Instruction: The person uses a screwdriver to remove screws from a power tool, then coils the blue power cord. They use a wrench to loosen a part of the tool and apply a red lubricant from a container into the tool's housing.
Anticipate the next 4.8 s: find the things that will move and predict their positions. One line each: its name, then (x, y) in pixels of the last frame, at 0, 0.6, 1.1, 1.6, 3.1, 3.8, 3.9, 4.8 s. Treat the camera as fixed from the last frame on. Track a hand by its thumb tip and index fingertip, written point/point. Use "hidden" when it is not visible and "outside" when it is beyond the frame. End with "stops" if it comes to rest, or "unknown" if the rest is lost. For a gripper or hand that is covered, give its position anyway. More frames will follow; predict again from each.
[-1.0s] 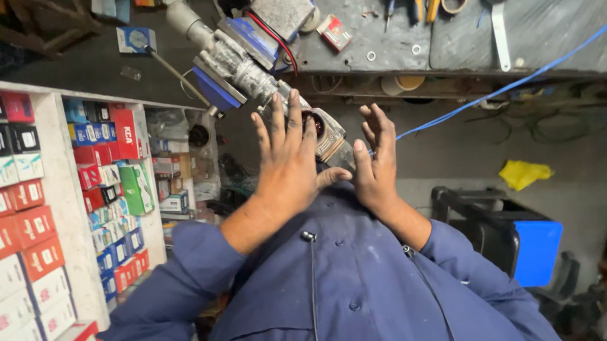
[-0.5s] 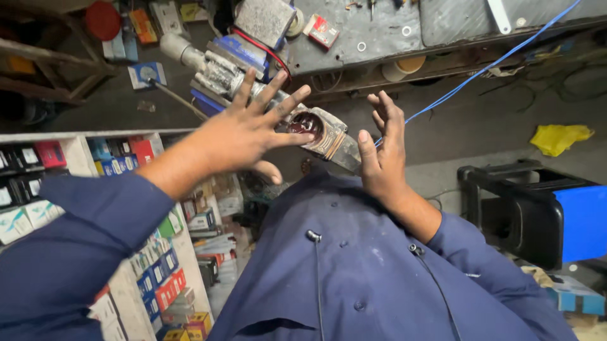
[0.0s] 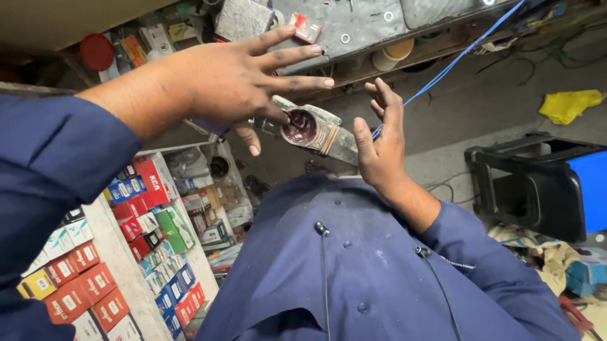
left hand: (246, 156)/(292, 128) (281, 175)/(283, 110) (279, 176)/(295, 110) (350, 177)/(305, 117) (251, 168)/(289, 125) (316, 169)/(289, 130) (321, 170)/(299, 129) (334, 177)/(305, 129)
right hand: (355, 120)/(380, 78) (351, 121)/(371, 82) (351, 123)/(369, 85) (357, 120)/(367, 87) (368, 114)/(364, 88) (374, 111)/(365, 91) (374, 111)/(366, 90) (367, 116)/(367, 91)

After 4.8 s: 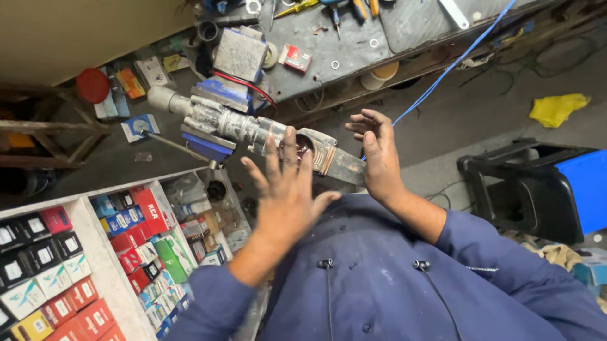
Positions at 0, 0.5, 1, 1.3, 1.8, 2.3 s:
left hand: (339, 195)/(308, 150) (268, 179)/(286, 155) (268, 187)/(302, 146) (272, 175)/(301, 143) (276, 181)/(288, 148) (268, 200)/(273, 144)
right hand: (367, 134)/(364, 111) (371, 141)/(374, 113) (374, 141)/(380, 115) (373, 139)/(377, 113) (364, 133)/(368, 109) (372, 111)/(381, 85)

